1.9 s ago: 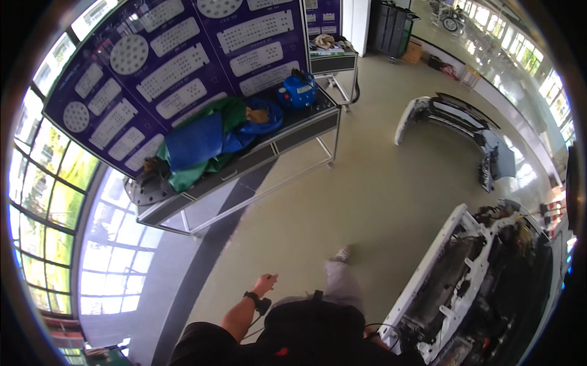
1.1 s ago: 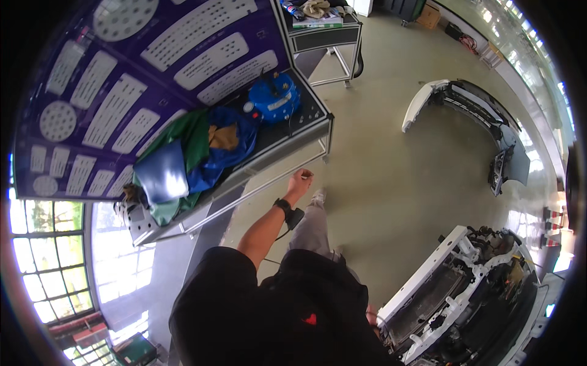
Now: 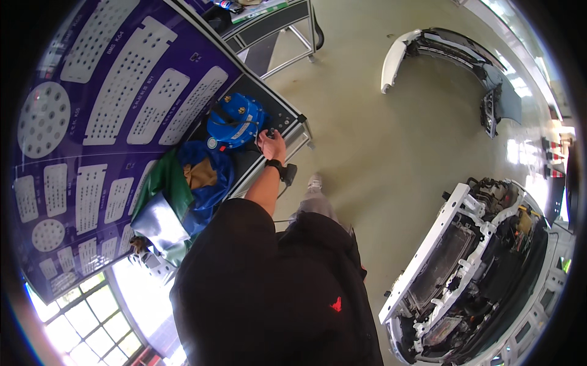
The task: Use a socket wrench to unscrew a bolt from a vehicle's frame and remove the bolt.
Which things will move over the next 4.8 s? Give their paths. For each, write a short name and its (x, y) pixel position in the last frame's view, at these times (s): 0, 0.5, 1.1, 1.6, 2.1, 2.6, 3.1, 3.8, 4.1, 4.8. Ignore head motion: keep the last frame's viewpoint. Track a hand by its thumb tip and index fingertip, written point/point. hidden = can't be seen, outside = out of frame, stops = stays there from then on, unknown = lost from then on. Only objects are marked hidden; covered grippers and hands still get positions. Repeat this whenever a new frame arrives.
chrome socket wrench with black grip: hidden hidden hidden hidden (344, 271) (322, 299) (327, 326) (332, 355) (364, 358) (379, 350)
left hand: (274, 131)/(265, 132) (270, 131)/(266, 130) (263, 131)/(258, 128) (265, 131)/(257, 126) (307, 151)/(304, 157) (374, 202)/(369, 203) (403, 260)/(400, 258) (405, 312)/(403, 309) (394, 331)/(393, 327) (373, 340)/(371, 337)
right hand: (375, 265)/(372, 269) (363, 269)/(359, 271) (344, 273)/(340, 272) (340, 267)/(336, 266) (343, 271)/(340, 271) (323, 294)/(318, 294) (300, 290)/(293, 286) (338, 356)/(336, 353) (368, 359)/(367, 355) (381, 351)/(381, 348)

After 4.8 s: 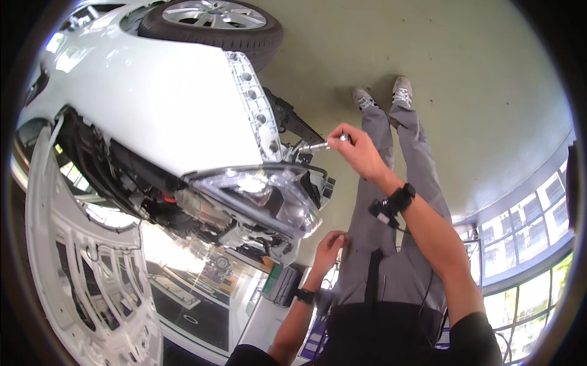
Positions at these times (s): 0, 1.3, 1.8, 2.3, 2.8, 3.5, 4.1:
chrome socket wrench with black grip: (338, 140) (292, 136) (302, 115) (296, 116) (305, 117) (295, 129) (315, 132)
left hand: (344, 237)/(347, 234) (344, 210)/(349, 208) (338, 200)/(343, 199) (326, 163)/(335, 164) (321, 146)/(324, 139) (322, 145)/(316, 131) (290, 125)/(306, 115)
right hand: (330, 145)/(332, 145) (283, 143)/(298, 139) (282, 143)/(296, 124) (299, 128)/(300, 113) (311, 123)/(306, 113) (303, 122)/(294, 116) (299, 138)/(293, 111)

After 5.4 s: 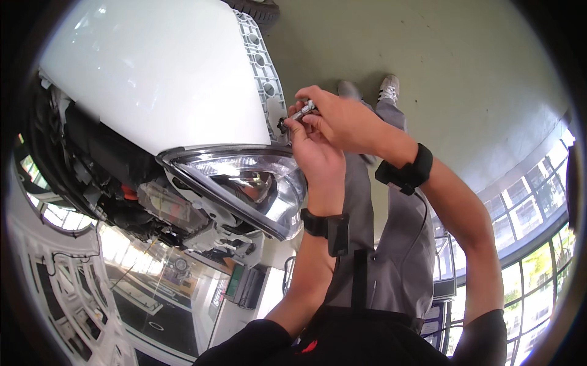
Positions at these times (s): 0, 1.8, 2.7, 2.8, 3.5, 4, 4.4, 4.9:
chrome socket wrench with black grip: (306, 108) (306, 112) (305, 105) (312, 112) (323, 123) (313, 109) (311, 110) (305, 108)
right hand: (312, 120)/(305, 96) (319, 114)/(311, 98) (313, 118)/(304, 99) (317, 119)/(306, 98) (318, 125)/(313, 107) (316, 120)/(310, 94) (324, 126)/(314, 102) (320, 127)/(316, 109)

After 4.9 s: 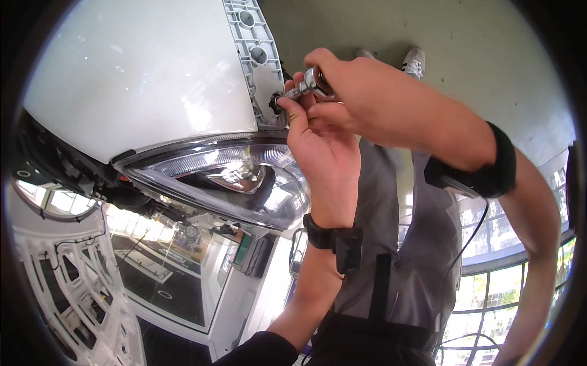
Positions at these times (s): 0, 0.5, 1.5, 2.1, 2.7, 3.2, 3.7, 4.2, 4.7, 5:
chrome socket wrench with black grip: (316, 81) (327, 96) (316, 99) (311, 84) (317, 91) (326, 90) (324, 82) (321, 84) (325, 95) (319, 86)
left hand: (282, 99)/(299, 81) (286, 101)/(305, 87) (282, 101)/(301, 87) (261, 99)/(290, 79) (278, 98)/(297, 86) (282, 98)/(300, 84) (286, 97)/(303, 79) (281, 99)/(300, 82) (287, 104)/(299, 86) (283, 104)/(306, 86)
right hand: (335, 109)/(331, 83) (343, 111)/(341, 86) (333, 108)/(328, 77) (330, 108)/(340, 81) (338, 107)/(336, 77) (339, 103)/(337, 70) (340, 90)/(335, 69) (337, 88)/(330, 66) (334, 106)/(337, 81) (331, 109)/(339, 91)

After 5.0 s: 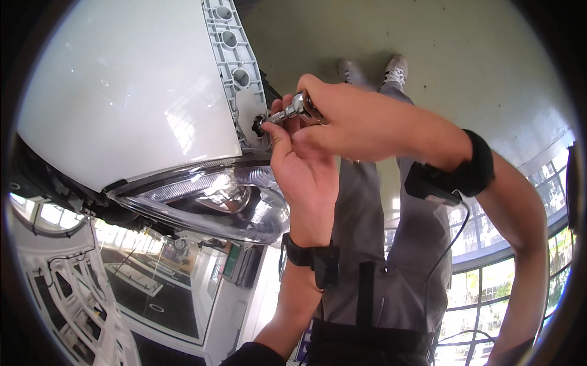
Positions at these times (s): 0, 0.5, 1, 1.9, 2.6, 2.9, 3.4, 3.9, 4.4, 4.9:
chrome socket wrench with black grip: (303, 103) (299, 103) (308, 108) (301, 100) (310, 120) (338, 125) (365, 112) (343, 214) (355, 197) (347, 186)
left hand: (268, 121)/(290, 102) (270, 117)/(287, 98) (270, 119)/(286, 100) (268, 116)/(287, 99) (265, 114)/(279, 101) (278, 110)/(289, 93) (291, 135)/(319, 112) (288, 198)/(318, 200) (301, 188)/(331, 191) (290, 158)/(317, 159)
right hand: (315, 126)/(322, 108) (316, 119)/(322, 90) (320, 121)/(323, 92) (325, 120)/(323, 94) (332, 116)/(322, 103) (316, 109)/(332, 113) (342, 108)/(353, 134) (280, 128)/(281, 120) (273, 131)/(281, 121) (327, 118)/(329, 121)

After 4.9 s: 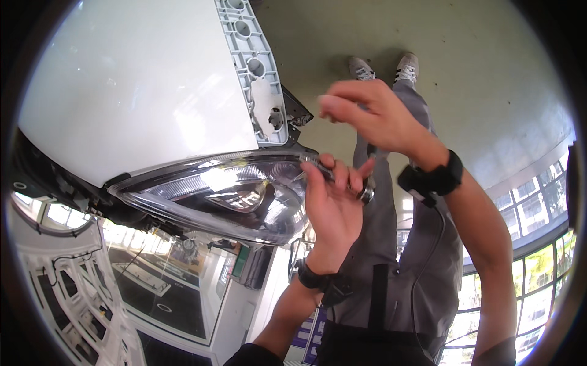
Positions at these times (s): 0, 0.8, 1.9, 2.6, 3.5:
chrome socket wrench with black grip: (366, 183) (342, 97) (328, 82) (331, 87) (310, 75)
left hand: (306, 154)/(334, 155) (297, 112)/(333, 106) (276, 106)/(305, 94) (272, 112)/(292, 94) (271, 107)/(302, 91)
right hand: (345, 112)/(346, 115) (351, 78)/(365, 141) (352, 112)/(356, 88) (342, 75)/(333, 81) (348, 110)/(336, 84)

